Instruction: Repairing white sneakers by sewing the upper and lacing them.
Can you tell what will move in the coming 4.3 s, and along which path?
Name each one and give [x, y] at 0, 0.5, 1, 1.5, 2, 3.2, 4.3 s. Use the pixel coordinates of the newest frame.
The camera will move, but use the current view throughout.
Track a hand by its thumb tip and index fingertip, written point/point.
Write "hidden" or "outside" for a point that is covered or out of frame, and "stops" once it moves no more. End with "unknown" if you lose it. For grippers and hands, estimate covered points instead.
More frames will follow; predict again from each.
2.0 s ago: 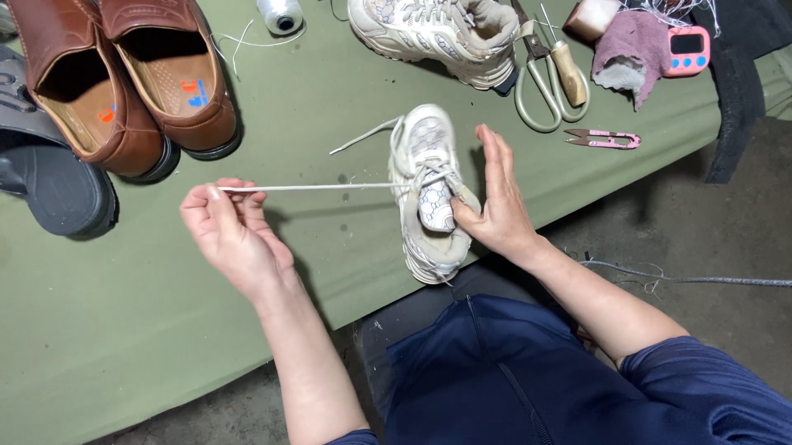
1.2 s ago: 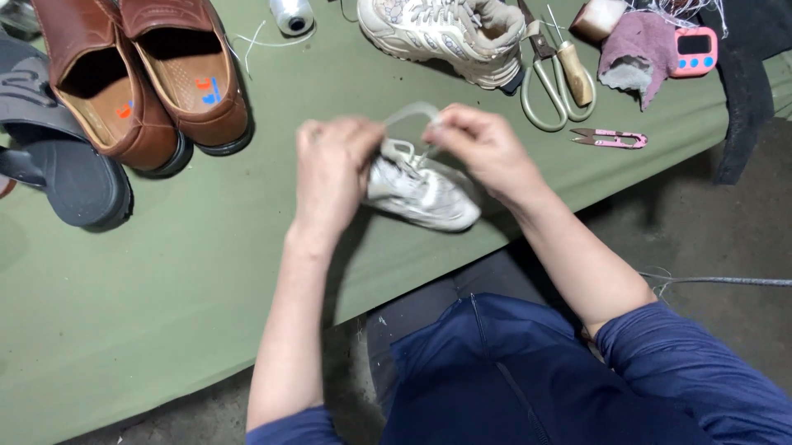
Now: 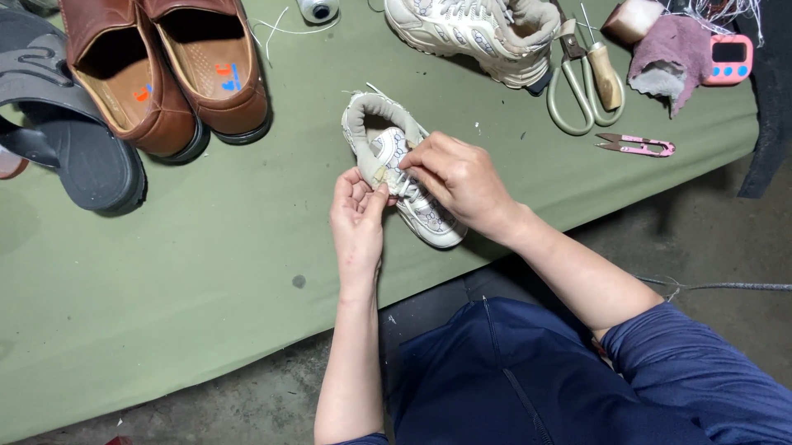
white sneaker: [401, 171] [399, 169] [400, 171] [396, 170] [404, 173] [423, 162] [424, 165]
left hand: [384, 185]/[370, 166] [373, 181]/[374, 169] [402, 191]/[379, 168] [396, 199]/[381, 180] [370, 201]/[370, 203] [225, 230]/[229, 233] [413, 189]/[397, 170]
right hand: [408, 167]/[404, 167] [401, 167]/[402, 167] [411, 175]/[410, 173] [404, 176]/[398, 168] [450, 126]/[441, 115] [479, 143]/[483, 143] [426, 181]/[426, 174]

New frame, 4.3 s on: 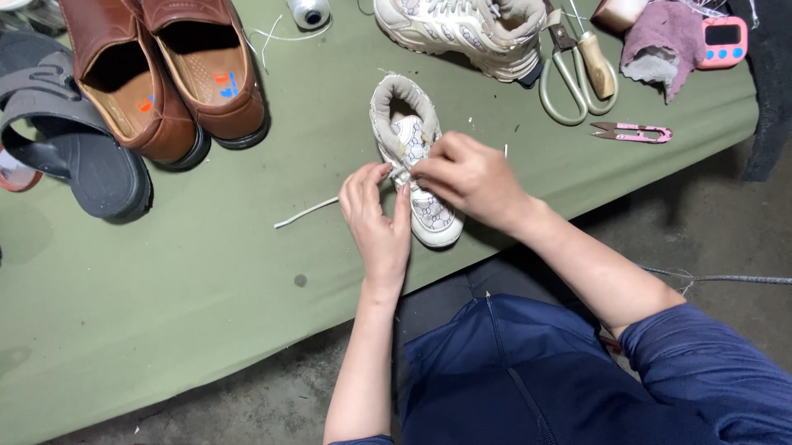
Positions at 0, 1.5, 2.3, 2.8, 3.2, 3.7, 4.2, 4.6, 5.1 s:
white sneaker: [416, 161] [422, 160] [425, 160] [423, 164] stops
white shoelace: [412, 180] [425, 172] [424, 168] [425, 171] [424, 179] [430, 179] [454, 163] [431, 183] [422, 183]
left hand: [406, 185]/[390, 167] [414, 173]/[409, 175] [404, 181]/[396, 171] [392, 176]/[394, 180] [389, 188]/[388, 193] [420, 199]/[390, 165] [403, 167]/[398, 175] [387, 171]/[399, 163] [389, 168]/[401, 175]
right hand: [418, 176]/[418, 169] [438, 174]/[440, 167] [442, 156]/[443, 155] [456, 156]/[454, 159] [458, 158]/[456, 159] [485, 176]/[472, 159] [604, 116]/[587, 97] [452, 168]/[436, 153] [417, 163]/[412, 159]

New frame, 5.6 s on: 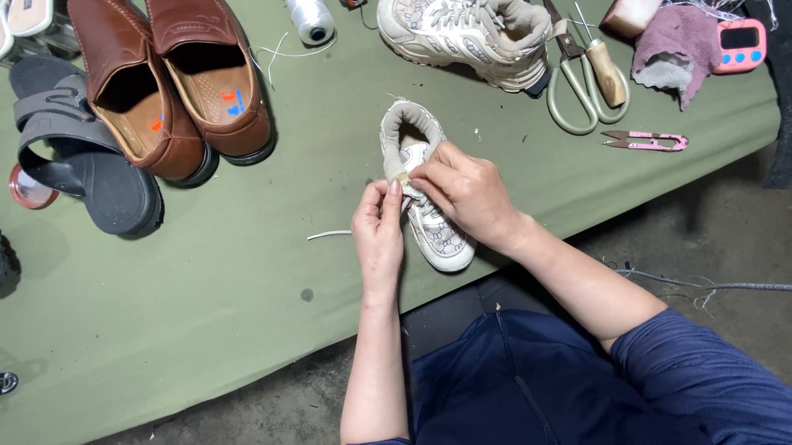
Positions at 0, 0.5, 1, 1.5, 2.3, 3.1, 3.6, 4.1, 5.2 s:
white sneaker: [426, 185] [425, 185] [425, 184] [426, 186] [415, 187] [421, 188] [424, 198] [420, 201] [418, 197]
white shoelace: [422, 201] [422, 197] [421, 202] [418, 195] [390, 195] [395, 204] [416, 221] [406, 234] [424, 218]
left hand: [393, 185]/[404, 190] [392, 185]/[398, 183] [393, 182]/[401, 182] [391, 187]/[388, 182] [253, 237]/[232, 245] [383, 214]/[371, 208] [407, 260]/[405, 251] [376, 225]/[343, 216] [416, 193]/[414, 191]
right hand: [413, 177]/[413, 176] [420, 170]/[409, 160] [416, 176]/[411, 175] [430, 160]/[415, 153] [423, 154]/[418, 154] [432, 158]/[418, 140] [428, 184]/[435, 148] [410, 190]/[428, 158] [428, 168]/[423, 165]

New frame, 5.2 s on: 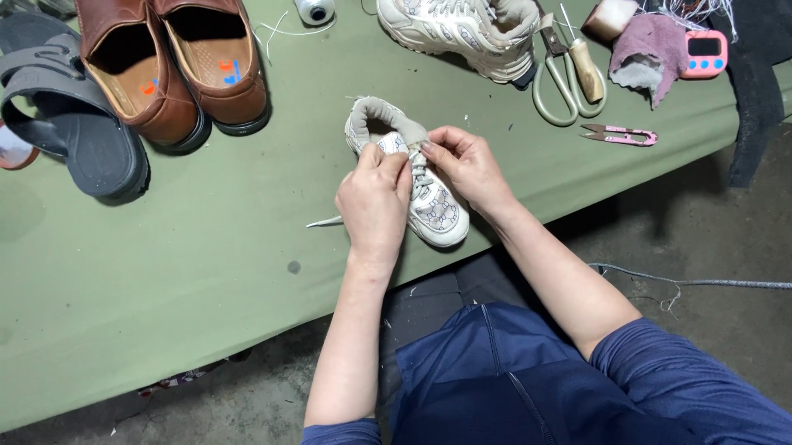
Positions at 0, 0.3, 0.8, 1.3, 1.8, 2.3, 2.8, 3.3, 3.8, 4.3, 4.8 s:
white sneaker: [408, 172] [407, 173] [409, 170] [420, 155] [411, 155] stops
white shoelace: [416, 182] [416, 179] [418, 170] [411, 154] [422, 139] [413, 148] [413, 159] [401, 156] [397, 152] [422, 145] [410, 140]
left hand: [408, 165]/[406, 163] [410, 163]/[408, 161] [413, 155]/[412, 152] [400, 193]/[393, 180] [352, 187]/[358, 184] [336, 209]/[352, 216] [377, 181]/[356, 154] [365, 134]/[364, 110] [385, 158]/[374, 119] [408, 147]/[397, 144] [390, 161]/[375, 139]
right hand: [419, 145]/[415, 143] [419, 147]/[415, 142] [424, 155]/[420, 145] [453, 135]/[454, 134] [580, 91]/[581, 88] [487, 150]/[493, 141] [452, 156]/[453, 151] [403, 147]/[411, 137] [411, 143]/[402, 144] [482, 141]/[471, 121] [439, 150]/[425, 143]

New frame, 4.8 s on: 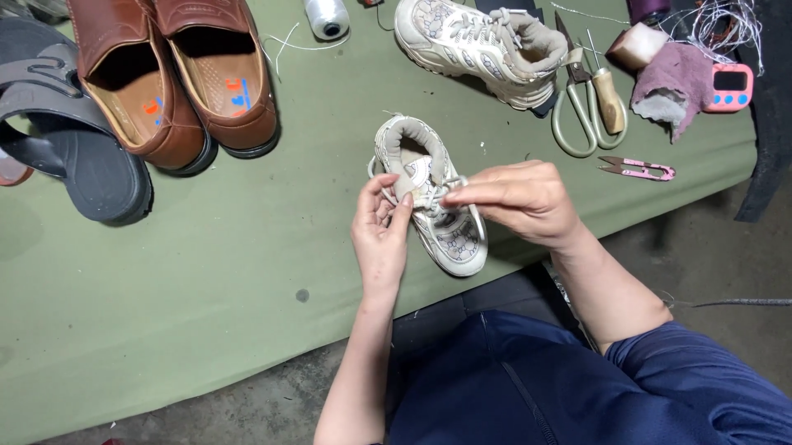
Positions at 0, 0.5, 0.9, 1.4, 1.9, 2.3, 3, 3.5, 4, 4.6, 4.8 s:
white shoelace: [438, 200] [426, 206] [426, 204] [420, 206] [422, 208] [421, 207] [420, 207] [418, 204] [414, 194] stops
left hand: [407, 197]/[393, 175] [400, 194]/[387, 180] [412, 196]/[394, 179] [403, 194]/[385, 174] [405, 195]/[385, 173] [408, 193]/[383, 172] [406, 192]/[369, 160] [400, 183]/[372, 159] [375, 195]/[355, 175] [395, 183]/[394, 188] [363, 187]/[372, 200]
right hand: [466, 206]/[451, 198] [434, 189]/[431, 183] [429, 184]/[426, 179] [417, 182]/[415, 179] [419, 179]/[420, 178] [417, 183]/[420, 182] [418, 175]/[420, 182] [409, 176]/[410, 174] [437, 140]/[418, 159] [443, 137]/[420, 161] [444, 135]/[425, 161]

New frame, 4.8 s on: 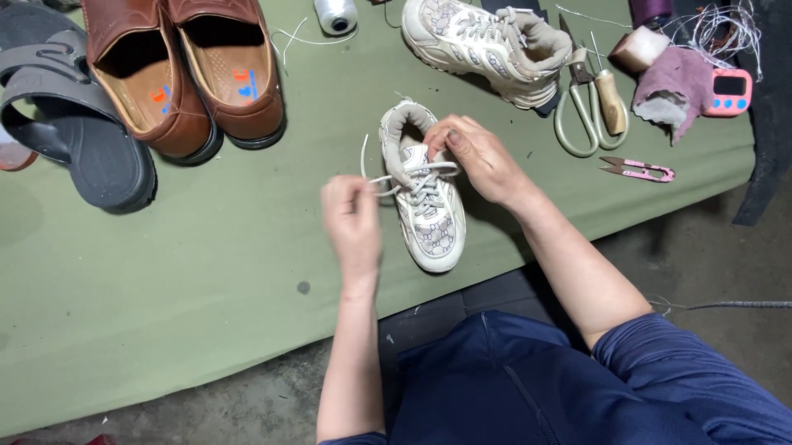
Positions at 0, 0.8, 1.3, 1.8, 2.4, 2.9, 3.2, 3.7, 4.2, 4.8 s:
white sneaker: [422, 185] [423, 186] [423, 198] [429, 206] [429, 205] [429, 207] [429, 207] [429, 208] [427, 211] [423, 220]
white shoelace: [417, 185] [408, 188] [414, 203] [433, 208] [438, 213] [440, 214] [439, 212] [435, 212] [433, 217] [428, 224]
left hand: [366, 180]/[375, 193] [371, 192]/[378, 190] [365, 217]/[373, 194] [421, 168]/[427, 147] [432, 187]/[434, 183] [434, 183]/[436, 186] [430, 186]/[432, 188] [427, 191]/[430, 165] [427, 194]/[430, 161] [424, 204]/[433, 169]
right hand: [448, 130]/[428, 157] [440, 150]/[426, 147] [432, 179]/[431, 163] [444, 178]/[436, 146] [443, 178]/[437, 150] [443, 177]/[436, 149] [446, 183]/[435, 167] [440, 185]/[440, 177] [440, 190]/[438, 183] [436, 197]/[435, 191]

